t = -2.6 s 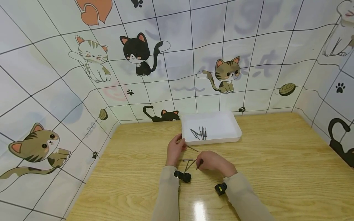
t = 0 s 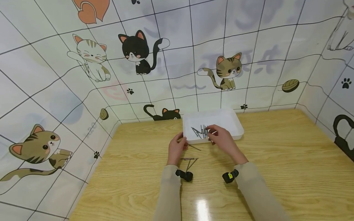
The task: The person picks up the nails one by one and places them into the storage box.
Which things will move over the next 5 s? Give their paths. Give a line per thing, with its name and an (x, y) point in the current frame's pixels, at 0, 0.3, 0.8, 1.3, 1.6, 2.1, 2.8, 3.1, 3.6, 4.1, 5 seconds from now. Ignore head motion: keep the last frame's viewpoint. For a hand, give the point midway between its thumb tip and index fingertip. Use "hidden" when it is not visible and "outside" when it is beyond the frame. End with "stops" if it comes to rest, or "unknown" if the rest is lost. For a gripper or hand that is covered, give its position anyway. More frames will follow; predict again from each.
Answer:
dark metal nail: (210, 134) (211, 125) (210, 122) (211, 126) (210, 128) stops
right hand: (209, 131) (211, 121) (211, 119) (212, 122) (212, 123) (211, 124) (209, 121) (206, 120) (206, 124) (205, 131) (196, 150)

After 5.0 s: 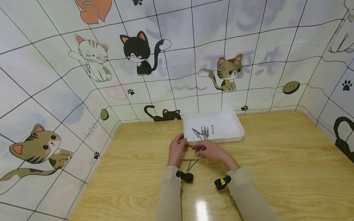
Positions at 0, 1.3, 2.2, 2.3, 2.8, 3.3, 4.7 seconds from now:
dark metal nail: (189, 160) (190, 158) (192, 156) (191, 156) (192, 156) (195, 157) (204, 140)
right hand: (196, 151) (196, 165) (198, 165) (198, 165) (198, 163) (200, 160) (205, 143)

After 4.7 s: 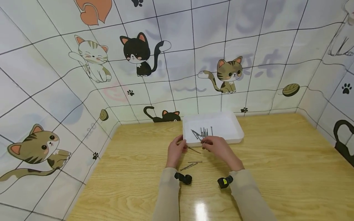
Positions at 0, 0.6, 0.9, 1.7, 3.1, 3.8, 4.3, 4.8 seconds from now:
dark metal nail: (204, 142) (209, 134) (213, 125) (214, 132) (211, 134) stops
right hand: (204, 144) (210, 132) (214, 124) (216, 129) (212, 128) (207, 123) (201, 134) (199, 140)

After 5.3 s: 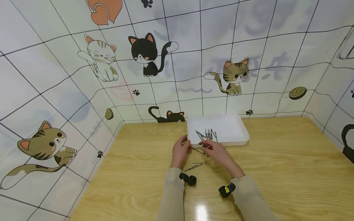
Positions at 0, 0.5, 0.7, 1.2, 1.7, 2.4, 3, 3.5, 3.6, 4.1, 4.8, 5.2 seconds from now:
dark metal nail: (199, 163) (199, 163) (199, 163) (197, 164) (198, 166) (200, 163) (203, 154) (207, 146) (208, 144) (211, 131) (217, 129) (218, 132)
right hand: (203, 146) (200, 153) (200, 158) (199, 168) (200, 171) (200, 166) (205, 156) (208, 149) (208, 146) (211, 129) (218, 127) (219, 129)

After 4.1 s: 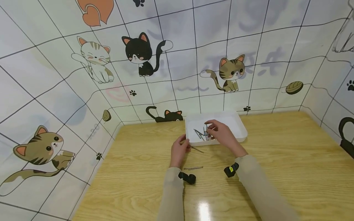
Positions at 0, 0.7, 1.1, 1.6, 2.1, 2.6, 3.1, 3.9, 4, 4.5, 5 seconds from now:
dark metal nail: (208, 130) (215, 127) (216, 129) (213, 131) stops
right hand: (208, 127) (216, 125) (217, 127) (214, 128) (215, 128) (215, 126) (210, 128) (205, 137) (205, 138) (198, 146) (194, 158)

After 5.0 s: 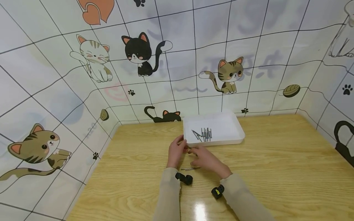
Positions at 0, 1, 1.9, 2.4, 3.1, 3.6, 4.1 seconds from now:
dark metal nail: (188, 169) (187, 169) (196, 171) (194, 170) (191, 171) (189, 169) (193, 158)
right hand: (192, 158) (191, 171) (203, 171) (197, 171) (196, 171) (197, 169) (198, 157)

